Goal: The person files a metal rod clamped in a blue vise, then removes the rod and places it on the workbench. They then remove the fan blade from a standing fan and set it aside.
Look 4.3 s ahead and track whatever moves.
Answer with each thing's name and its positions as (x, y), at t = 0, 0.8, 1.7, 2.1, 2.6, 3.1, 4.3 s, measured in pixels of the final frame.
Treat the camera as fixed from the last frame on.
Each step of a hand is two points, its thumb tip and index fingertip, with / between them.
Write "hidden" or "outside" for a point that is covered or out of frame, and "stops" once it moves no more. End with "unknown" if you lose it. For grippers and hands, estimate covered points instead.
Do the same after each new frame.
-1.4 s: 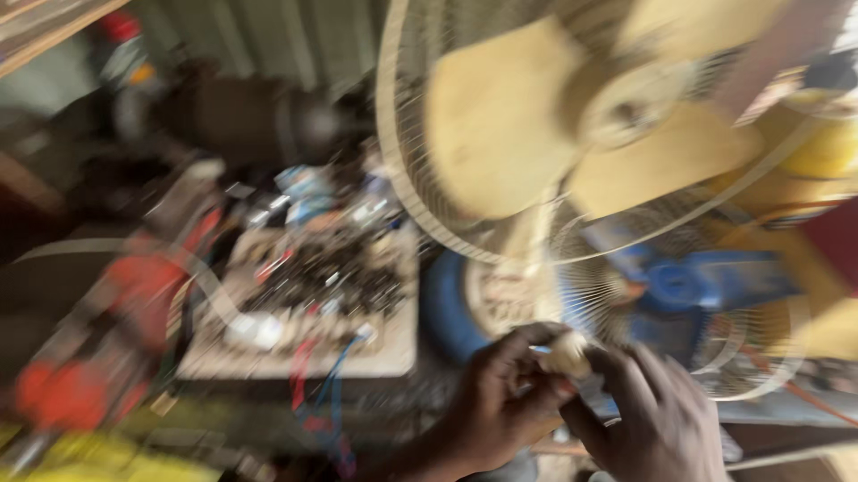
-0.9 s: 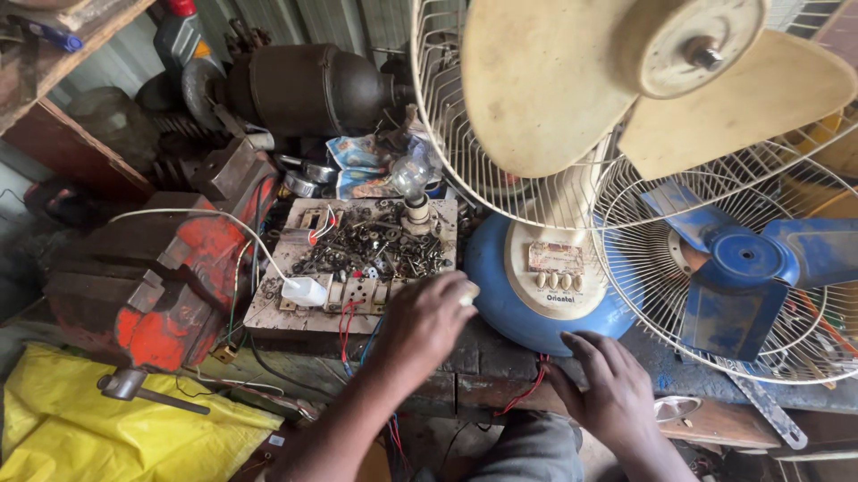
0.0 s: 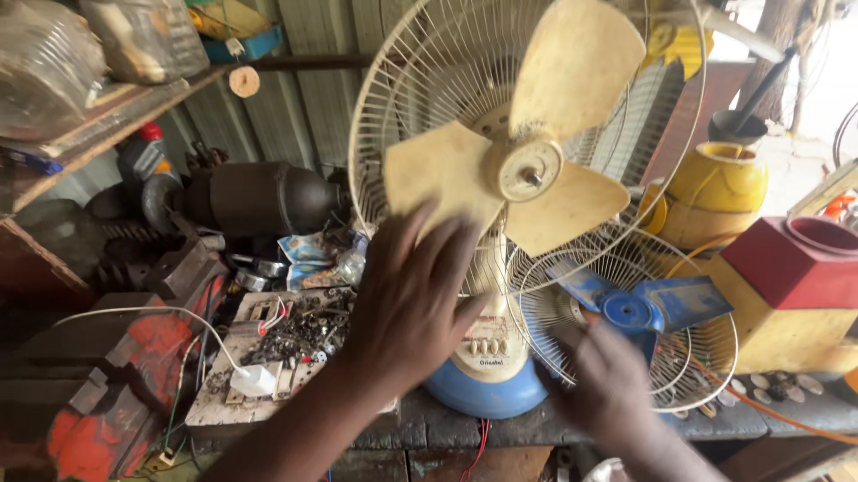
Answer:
cream three-blade fan propeller: (526, 170) (520, 148) (552, 160) (556, 156) (553, 161) (559, 157) outside
left hand: (489, 298)/(463, 226) (513, 142)/(489, 138) (535, 151)/(508, 148) (551, 167)/(512, 150) (573, 189)/(503, 157) (576, 180)/(519, 161) outside/(530, 467)
right hand: (538, 366)/(551, 332) (522, 177)/(527, 172) (510, 327)/(511, 294) (573, 175)/(599, 116) (576, 177)/(597, 120) (568, 167)/(593, 112) outside/(748, 465)

